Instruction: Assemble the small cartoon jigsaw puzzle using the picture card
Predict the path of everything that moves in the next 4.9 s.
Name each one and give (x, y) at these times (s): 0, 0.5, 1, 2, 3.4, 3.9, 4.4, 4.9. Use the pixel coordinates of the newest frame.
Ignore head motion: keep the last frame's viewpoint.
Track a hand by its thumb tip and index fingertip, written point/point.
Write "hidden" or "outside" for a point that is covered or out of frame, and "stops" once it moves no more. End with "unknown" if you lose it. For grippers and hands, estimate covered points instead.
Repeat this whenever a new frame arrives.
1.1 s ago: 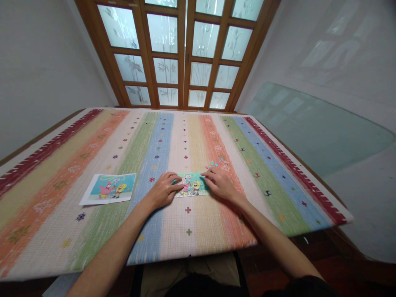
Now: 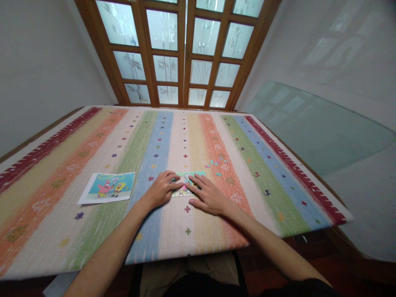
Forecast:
small turquoise jigsaw piece: hidden hidden hidden (225, 165) (225, 166) (209, 168) (183, 176) (183, 177)
left hand: (173, 186)/(185, 187) (173, 185)/(184, 186) (171, 186)/(183, 187) (165, 177)/(172, 172) (165, 178)/(172, 172) (171, 177)/(176, 172) (181, 186)/(182, 176) (181, 182)/(183, 177)
right hand: (190, 203)/(184, 185) (190, 202)/(184, 185) (191, 201)/(185, 185) (228, 167)/(226, 163) (225, 164)/(228, 167) (209, 168)/(211, 170) (183, 179)/(185, 180) (184, 179)/(184, 179)

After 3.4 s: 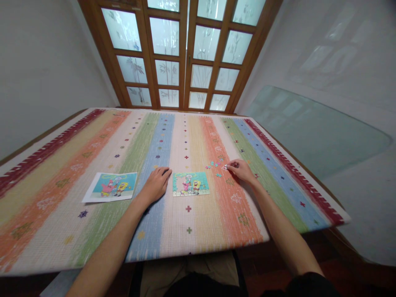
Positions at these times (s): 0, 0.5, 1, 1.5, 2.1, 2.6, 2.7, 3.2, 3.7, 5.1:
small turquoise jigsaw piece: (225, 167) (210, 169) (185, 176) stops
left hand: (167, 178)/(174, 173) (173, 178)/(177, 172) (182, 186)/(184, 176) (182, 182)/(184, 177) (181, 181)/(184, 177) (179, 182)/(183, 180) (180, 184)/(184, 180) (182, 189)/(186, 183) (183, 190)/(186, 184) (175, 179)/(178, 171)
right hand: (226, 166)/(228, 168) (210, 168)/(212, 171) (185, 179)/(186, 180) (186, 179)/(185, 179) (187, 181)/(186, 178) (187, 181)/(186, 178) (187, 181)/(186, 178) (191, 184)/(186, 181) (191, 181)/(185, 180) (225, 168)/(224, 157)

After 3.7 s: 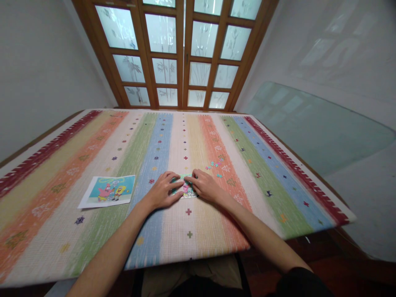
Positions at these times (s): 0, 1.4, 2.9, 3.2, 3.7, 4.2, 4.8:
left hand: (182, 192)/(186, 186) (174, 181)/(177, 173) stops
right hand: (190, 183)/(185, 182) (226, 168)/(224, 157) (217, 169)/(215, 160) (213, 168)/(211, 160) (210, 169)/(207, 164) (210, 170)/(208, 170) (210, 169)/(211, 169)

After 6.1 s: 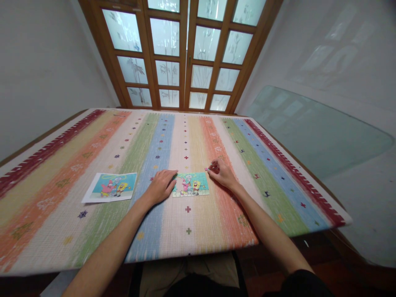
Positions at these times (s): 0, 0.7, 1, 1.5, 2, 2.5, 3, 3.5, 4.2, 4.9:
small pink and blue jigsaw piece: (207, 170) (191, 179) (186, 181) (185, 183) (183, 183) (183, 183) (184, 182) (185, 182) (186, 183) (193, 177)
left hand: (175, 181)/(179, 174) (180, 186)/(184, 177) (182, 186)/(184, 178) (182, 186)/(184, 182) (180, 184)/(183, 179) (180, 183)/(183, 179) (181, 184)/(183, 180) (181, 185)/(183, 181) (183, 186)/(184, 182) (179, 183)/(178, 181)
right hand: (209, 171)/(211, 166) (194, 180)/(196, 173) (190, 183)/(191, 175) (186, 186)/(187, 180) (187, 184)/(187, 181) (187, 184)/(186, 183) (188, 183)/(185, 182) (188, 182)/(186, 182) (188, 181)/(185, 181) (196, 178)/(192, 177)

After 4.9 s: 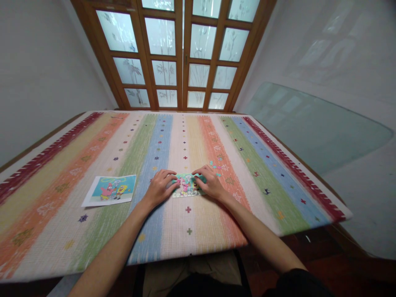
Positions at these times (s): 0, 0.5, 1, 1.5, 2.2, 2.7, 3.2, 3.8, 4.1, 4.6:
small pink and blue jigsaw piece: (192, 177) (192, 178) (192, 179) (192, 178) (184, 182) (184, 182) (185, 184) (204, 169) stops
right hand: (195, 178)/(192, 177) (195, 179)/(192, 180) (195, 180)/(191, 181) (195, 181)/(191, 182) (186, 184)/(185, 182) (186, 181)/(185, 180) (187, 184)/(186, 184) (208, 169)/(206, 170) (210, 170)/(208, 171) (224, 168)/(219, 167)

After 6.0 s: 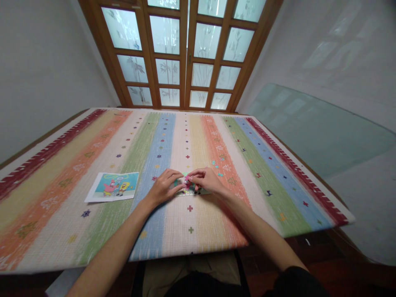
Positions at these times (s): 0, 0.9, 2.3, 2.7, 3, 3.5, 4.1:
left hand: (185, 186)/(185, 178) (180, 181)/(185, 179) (182, 187)/(184, 186) (181, 187)/(184, 188) (181, 187)/(185, 188) (179, 186)/(184, 185) (179, 195)/(185, 190)
right hand: (187, 180)/(187, 179) (187, 180)/(185, 181) (187, 188)/(186, 190) (186, 188)/(186, 189) (187, 189)/(186, 190) (190, 191)/(187, 189) (187, 198)/(185, 191)

